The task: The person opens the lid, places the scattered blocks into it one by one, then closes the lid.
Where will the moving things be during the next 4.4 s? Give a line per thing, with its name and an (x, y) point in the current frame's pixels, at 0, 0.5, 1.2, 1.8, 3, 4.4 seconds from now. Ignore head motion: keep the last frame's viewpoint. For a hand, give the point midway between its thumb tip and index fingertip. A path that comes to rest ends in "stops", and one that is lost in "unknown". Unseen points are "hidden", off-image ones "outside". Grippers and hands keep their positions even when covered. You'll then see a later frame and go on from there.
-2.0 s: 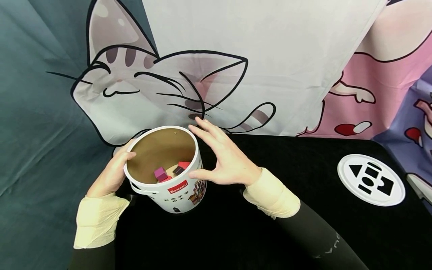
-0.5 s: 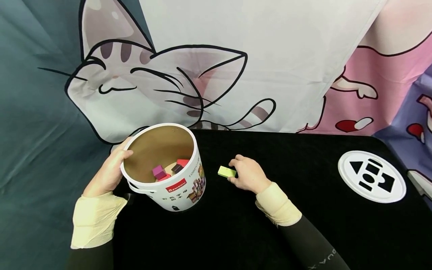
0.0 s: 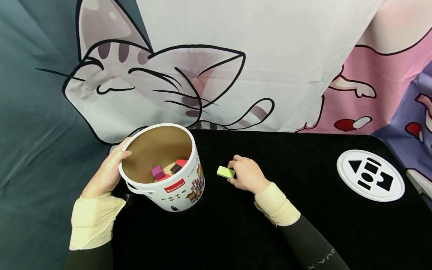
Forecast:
light green rectangular block: (226, 173) (226, 172) (226, 173) (223, 171) (202, 138) hidden
right hand: (229, 175) (229, 175) (229, 175) (225, 171) (198, 134) (149, 158)

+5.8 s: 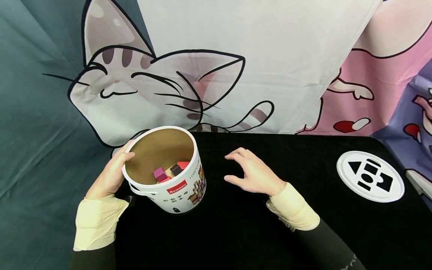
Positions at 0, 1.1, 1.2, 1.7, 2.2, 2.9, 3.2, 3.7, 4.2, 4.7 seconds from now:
orange cylinder block: hidden (252, 176) (252, 176) (251, 176) (251, 175) (238, 159) (224, 150) (195, 144) (178, 143) hidden
right hand: (226, 168) (249, 179) (249, 179) (250, 179) (249, 178) (235, 161) (221, 152) (190, 146) (173, 145) (165, 152)

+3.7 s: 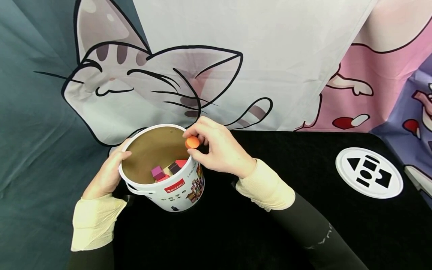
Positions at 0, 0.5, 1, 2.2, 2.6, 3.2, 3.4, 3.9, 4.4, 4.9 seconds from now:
orange cylinder block: (192, 143) (175, 142) hidden hidden hidden hidden hidden hidden hidden hidden
right hand: (187, 144) (169, 144) (161, 151) (247, 156) (277, 167) (321, 171) (335, 173) (349, 176) (358, 183) (352, 183)

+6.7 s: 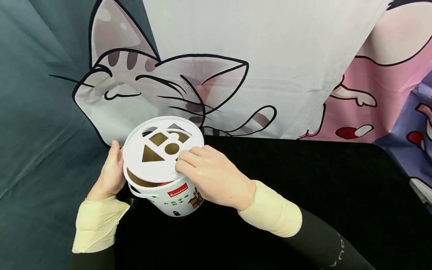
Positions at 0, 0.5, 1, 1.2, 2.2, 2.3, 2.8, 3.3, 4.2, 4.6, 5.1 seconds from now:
white shape-sorter lid: (163, 149) (159, 154) (137, 134) (144, 136) (162, 158) stops
right hand: (187, 169) (183, 171) (182, 145) (186, 141) (196, 142) (195, 142) (176, 152) (174, 155) stops

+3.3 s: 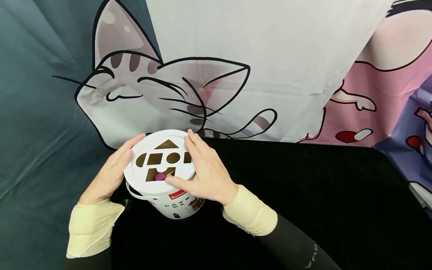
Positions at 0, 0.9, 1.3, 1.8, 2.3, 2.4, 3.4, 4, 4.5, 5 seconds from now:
white toy bucket: (169, 185) (169, 185) (169, 185) (169, 185) (169, 185) (169, 185) (168, 187) (180, 182) (207, 176) (244, 181)
white shape-sorter lid: (162, 161) (163, 162) (163, 162) (163, 162) (163, 162) (163, 162) (163, 162) (173, 157) (202, 152) (244, 158)
left hand: (135, 145) (134, 146) (136, 148) (139, 157) (139, 156) (139, 156) (139, 172) (149, 166) (178, 159) (216, 162)
right hand: (176, 156) (176, 156) (177, 156) (176, 158) (178, 158) (179, 158) (188, 169) (198, 162) (227, 161) (265, 170)

